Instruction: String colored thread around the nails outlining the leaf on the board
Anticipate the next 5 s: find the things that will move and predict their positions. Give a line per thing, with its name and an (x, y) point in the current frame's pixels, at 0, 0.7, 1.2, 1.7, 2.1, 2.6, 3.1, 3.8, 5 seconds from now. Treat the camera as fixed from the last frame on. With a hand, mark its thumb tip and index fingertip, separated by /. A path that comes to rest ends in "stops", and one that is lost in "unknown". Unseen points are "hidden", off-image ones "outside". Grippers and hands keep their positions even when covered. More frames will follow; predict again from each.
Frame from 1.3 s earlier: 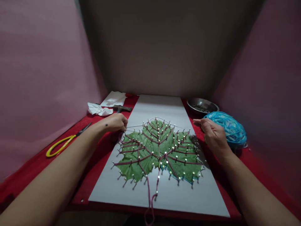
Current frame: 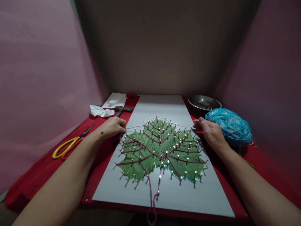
thin white string: (135, 127) (134, 127) (137, 126) (134, 128) (134, 128) (134, 129) (131, 130) (127, 132) (128, 134)
left hand: (126, 131)/(124, 132) (126, 131)/(123, 132) (125, 131)/(123, 132) (125, 132)/(124, 133) (124, 133)/(124, 134) (124, 134)/(125, 134) (123, 134)/(125, 134) (118, 135)/(123, 138) (125, 130)/(122, 136)
right hand: (199, 118)/(193, 122) (203, 124)/(196, 118) (193, 127)/(190, 125) (194, 127)/(192, 126) (197, 126)/(193, 125) (158, 150)/(154, 151) (140, 134)/(135, 136) (134, 132)/(130, 137) (130, 140)/(130, 143)

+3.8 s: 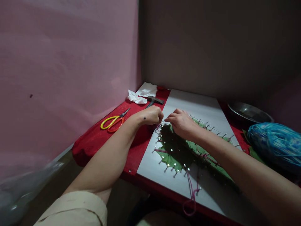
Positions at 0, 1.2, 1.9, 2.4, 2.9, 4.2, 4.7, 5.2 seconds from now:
small magenta yarn ball: hidden hidden hidden (152, 126) (152, 126) (175, 112) (270, 47) (189, 156)
thin white string: (164, 121) (165, 123) (163, 119) (162, 119) (157, 117) hidden hidden (153, 123)
left hand: (155, 122)/(159, 126) (163, 119)/(160, 124) (157, 121)/(157, 122) (156, 121)/(156, 122) (153, 121)/(153, 121) (180, 118)/(184, 103) unknown
right hand: (172, 123)/(165, 127) (167, 129)/(165, 133) (165, 131)/(163, 130) (164, 129)/(165, 131) (158, 122)/(159, 123) unknown

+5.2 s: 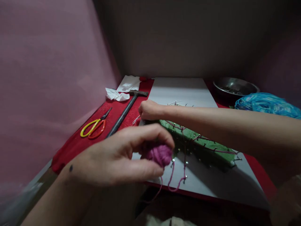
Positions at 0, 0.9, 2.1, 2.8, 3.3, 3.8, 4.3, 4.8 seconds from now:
small magenta yarn ball: (159, 154) (137, 192) hidden hidden (188, 135) stops
left hand: (162, 166)/(176, 150) (141, 187)/(145, 182) (198, 137)/(196, 144) (192, 131)/(200, 132) (130, 114)/(136, 109) (140, 121)/(140, 120) (138, 119)/(136, 123) (137, 115)/(136, 123)
right hand: (140, 116)/(141, 115) (144, 116)/(142, 117) (137, 117)/(138, 114) (143, 117)/(142, 119) (143, 118)/(142, 120) stops

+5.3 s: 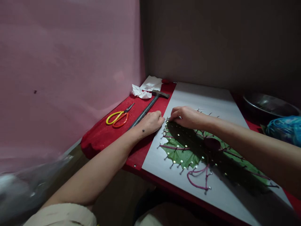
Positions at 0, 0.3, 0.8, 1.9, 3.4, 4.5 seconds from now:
thin white string: (167, 119) (167, 120) (167, 119) (176, 117) (167, 111) (164, 114)
right hand: (177, 119)/(169, 123) (177, 120)/(167, 124) (179, 115)/(171, 121) (193, 101)/(191, 103) (183, 121)/(171, 124) (232, 132)/(220, 130)

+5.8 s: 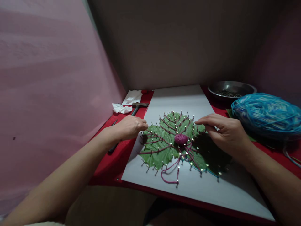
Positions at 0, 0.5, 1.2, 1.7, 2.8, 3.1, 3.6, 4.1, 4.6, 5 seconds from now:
thin white string: (145, 117) (146, 116) (140, 124) stops
left hand: (136, 128)/(138, 134) (142, 126)/(143, 130) (136, 136)/(135, 140) (134, 137)/(132, 141) (134, 137)/(132, 141) (134, 137)/(131, 141) stops
right hand: (206, 124)/(195, 126) (208, 124)/(196, 124) (155, 139)/(153, 136) (135, 149)/(141, 136) (135, 145)/(144, 139) (138, 142)/(144, 135) (207, 110)/(204, 110) (211, 108)/(204, 111) (210, 107)/(204, 111) (212, 109)/(204, 112)

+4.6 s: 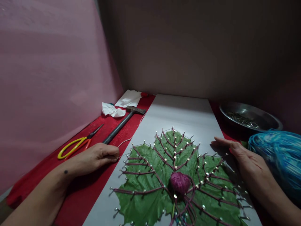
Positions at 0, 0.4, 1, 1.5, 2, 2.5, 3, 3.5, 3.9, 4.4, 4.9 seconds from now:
right hand: (229, 142)/(215, 140) (230, 143)/(216, 141) (230, 144)/(215, 141) (230, 143)/(215, 141) (231, 144)/(215, 140) (231, 144)/(215, 140) (231, 144)/(216, 140) (230, 144)/(215, 140) (229, 144)/(215, 140) (230, 145)/(215, 141) (207, 146)/(196, 138)

